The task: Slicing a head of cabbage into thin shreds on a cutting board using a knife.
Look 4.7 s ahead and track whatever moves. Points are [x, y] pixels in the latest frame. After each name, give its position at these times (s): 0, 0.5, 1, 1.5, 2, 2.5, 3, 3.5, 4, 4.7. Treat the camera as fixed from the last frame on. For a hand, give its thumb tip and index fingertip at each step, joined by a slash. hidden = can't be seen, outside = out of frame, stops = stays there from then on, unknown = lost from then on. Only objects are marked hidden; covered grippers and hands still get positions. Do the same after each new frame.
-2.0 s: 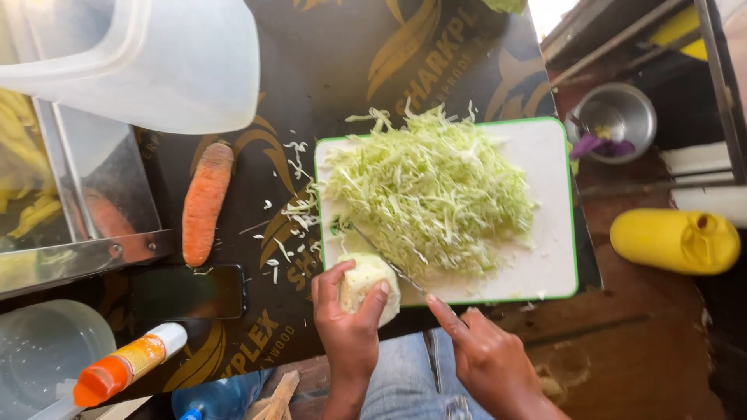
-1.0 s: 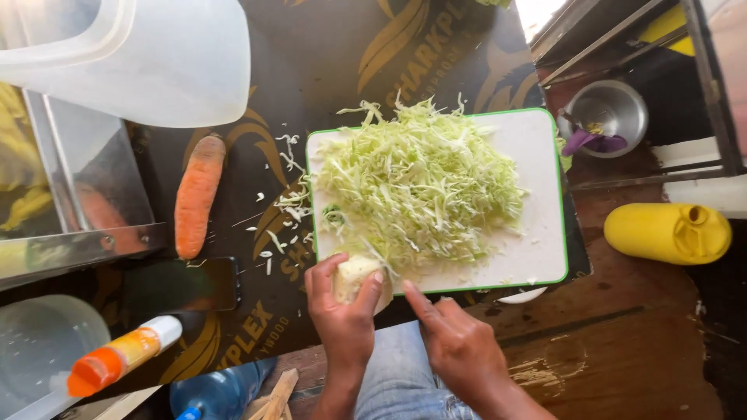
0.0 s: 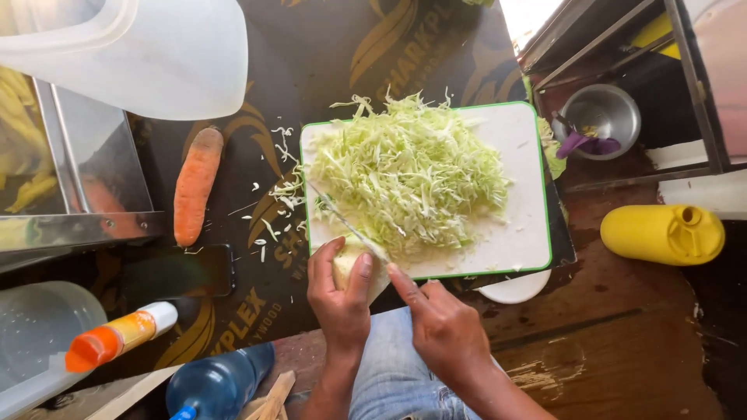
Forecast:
cabbage core chunk: [358, 267] [357, 266] [358, 262] [358, 261] [356, 264] [357, 253] [356, 248] [355, 246] [353, 248] [359, 245]
kitchen knife: [360, 236] [382, 252] [390, 259] [391, 260] [394, 243] [369, 231] [381, 236] [399, 252] [379, 239] [388, 228]
left hand: [362, 257]/[345, 241] [368, 258]/[356, 248] [367, 263]/[355, 254] [366, 260]/[354, 250] [349, 265]/[338, 252] [361, 246]/[349, 236] [362, 241]/[354, 232] [361, 244]/[351, 238] [359, 247]/[351, 241] [373, 256]/[328, 216]
right hand: [424, 307]/[394, 269] [438, 309]/[410, 275] [459, 327]/[427, 289] [450, 326]/[422, 289] [459, 308]/[432, 272] [435, 299]/[402, 260] [439, 296]/[408, 258] [462, 313]/[427, 275] [432, 303]/[404, 265] [443, 302]/[430, 265]

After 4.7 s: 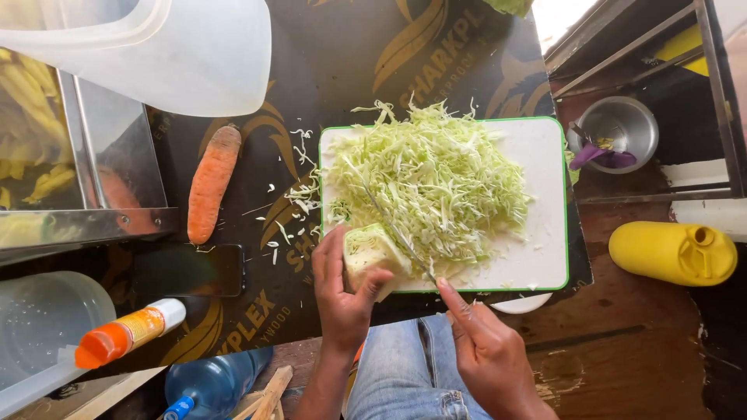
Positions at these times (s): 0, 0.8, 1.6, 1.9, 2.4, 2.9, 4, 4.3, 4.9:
cabbage core chunk: [373, 258] [370, 276] stops
kitchen knife: [403, 241] [388, 253] [390, 256] [397, 258] [391, 253] [379, 251] [404, 265] [403, 264] [408, 273]
left hand: [388, 271]/[344, 226] [372, 262]/[354, 241] [373, 263]/[356, 240] [373, 264]/[356, 240] [375, 267]/[357, 240] [371, 268]/[348, 259] stops
right hand: [454, 320]/[444, 282] [460, 325]/[427, 289] [456, 319]/[424, 282] [464, 323]/[431, 286] [456, 321]/[425, 284] [445, 321]/[413, 284] [474, 325]/[441, 288] [468, 324]/[437, 288] [477, 331]/[440, 296]

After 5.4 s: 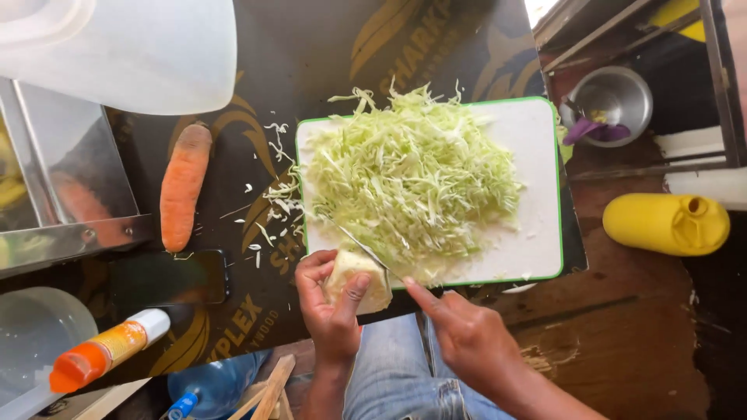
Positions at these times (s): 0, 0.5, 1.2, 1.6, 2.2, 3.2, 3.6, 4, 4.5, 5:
cabbage core chunk: [358, 280] [359, 276] [351, 270] [355, 280] [355, 279] [357, 275] [358, 267] [361, 265] [357, 266] [360, 274]
left hand: [361, 276]/[339, 267] [362, 277]/[336, 269] [391, 286]/[318, 252] [380, 291]/[331, 255] [381, 289]/[336, 254] [379, 292]/[336, 249] [367, 274]/[346, 250] [367, 277]/[344, 250] [367, 273]/[342, 248] [389, 282]/[341, 263]
right hand: [444, 315]/[410, 282] [456, 316]/[415, 282] [441, 317]/[417, 289] [430, 315]/[400, 281] [454, 322]/[417, 289] [448, 315]/[418, 283] [442, 314]/[412, 278] [433, 322]/[407, 285] [425, 314]/[400, 279] [441, 308]/[413, 271]

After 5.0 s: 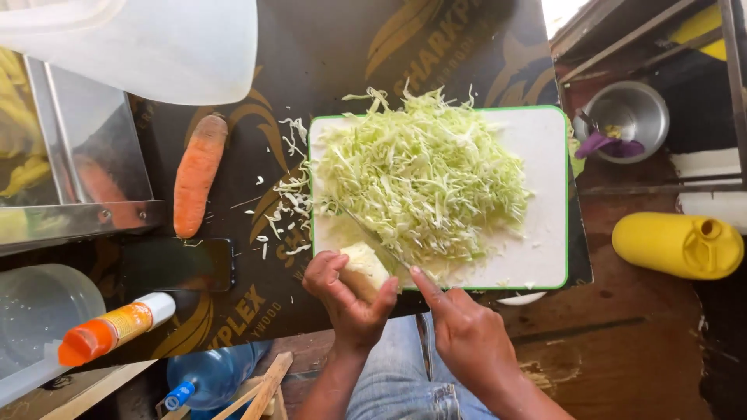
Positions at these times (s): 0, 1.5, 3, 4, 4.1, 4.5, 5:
cabbage core chunk: [364, 271] [319, 278] [352, 248] [335, 270] [333, 264] [278, 249] [271, 254]
kitchen knife: [383, 244] [393, 251] [395, 268] [397, 243] [398, 241] [393, 255] [390, 247]
left hand: [392, 280]/[345, 259] [327, 293]/[285, 287] [359, 253]/[335, 245] [316, 288]/[295, 272] [307, 283]/[289, 264] [277, 243]/[263, 233] [356, 249]/[343, 221]
right hand: [443, 311]/[417, 272] [445, 326]/[435, 286] [452, 340]/[424, 295] [443, 329]/[434, 287] [443, 330]/[436, 287] [432, 335]/[427, 292] [440, 329]/[420, 289]

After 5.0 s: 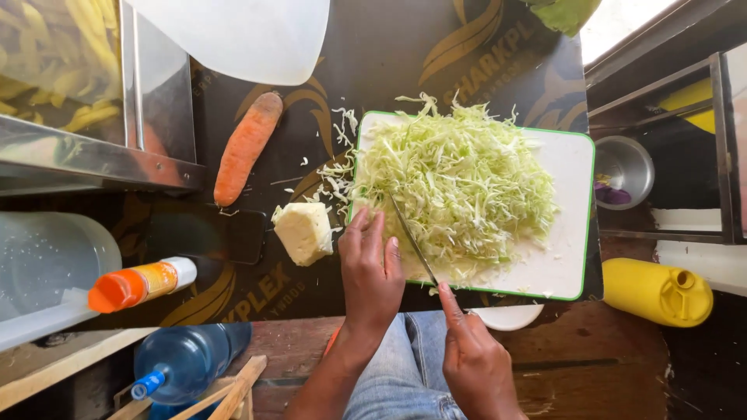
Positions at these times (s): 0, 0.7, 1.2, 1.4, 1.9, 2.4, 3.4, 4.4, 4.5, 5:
kitchen knife: [416, 245] [412, 239] [414, 241] [405, 235] [420, 245] [391, 256] [431, 233] [423, 247] [433, 244] [479, 234]
small bunch of loose cabbage shreds: [337, 181] [337, 181] [337, 181] [337, 181] [337, 181] [337, 181] [345, 179] [352, 182] [361, 174] hidden
left hand: [391, 239]/[381, 211] [402, 243]/[403, 227] [393, 247]/[403, 232] [389, 250]/[400, 238] [389, 251]/[399, 241] [359, 224]/[358, 199] [331, 214]/[347, 162] [350, 183]/[334, 186] [345, 171]/[350, 172] [342, 211]/[327, 189]
right hand: [456, 329]/[443, 288] [458, 331]/[438, 286] [466, 323]/[442, 278] [456, 319]/[433, 276] [475, 321]/[454, 281] [435, 330]/[426, 291] [467, 314]/[465, 274] [458, 326]/[455, 282] [466, 328]/[465, 283] [496, 328]/[507, 284]

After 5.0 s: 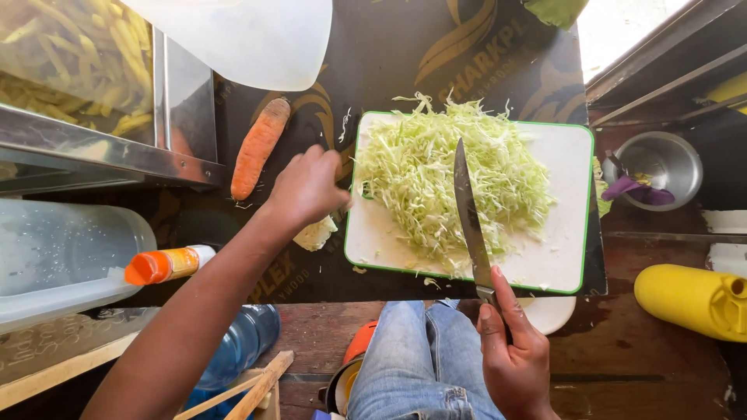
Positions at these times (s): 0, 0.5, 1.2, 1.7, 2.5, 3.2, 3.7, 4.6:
cabbage core chunk: [315, 233] [315, 233] [315, 233] [315, 233] [315, 233] [315, 233] [315, 233] [335, 240]
kitchen knife: [472, 223] [444, 217] [448, 222] [452, 217] [435, 210] [504, 185] [497, 160] [415, 237]
left hand: [344, 203]/[331, 183] [318, 205]/[330, 197] [330, 123]/[345, 124] [336, 174]/[358, 128] [343, 210]/[344, 211] [431, 205]/[430, 195] [405, 224]/[398, 210] [333, 263]/[316, 220]
right hand: [486, 314]/[499, 272] [467, 311]/[476, 269] [468, 315]/[478, 273] [471, 311]/[482, 270] [461, 298]/[471, 256] [522, 271]/[532, 235] [524, 249]/[534, 211] [471, 306]/[455, 271]

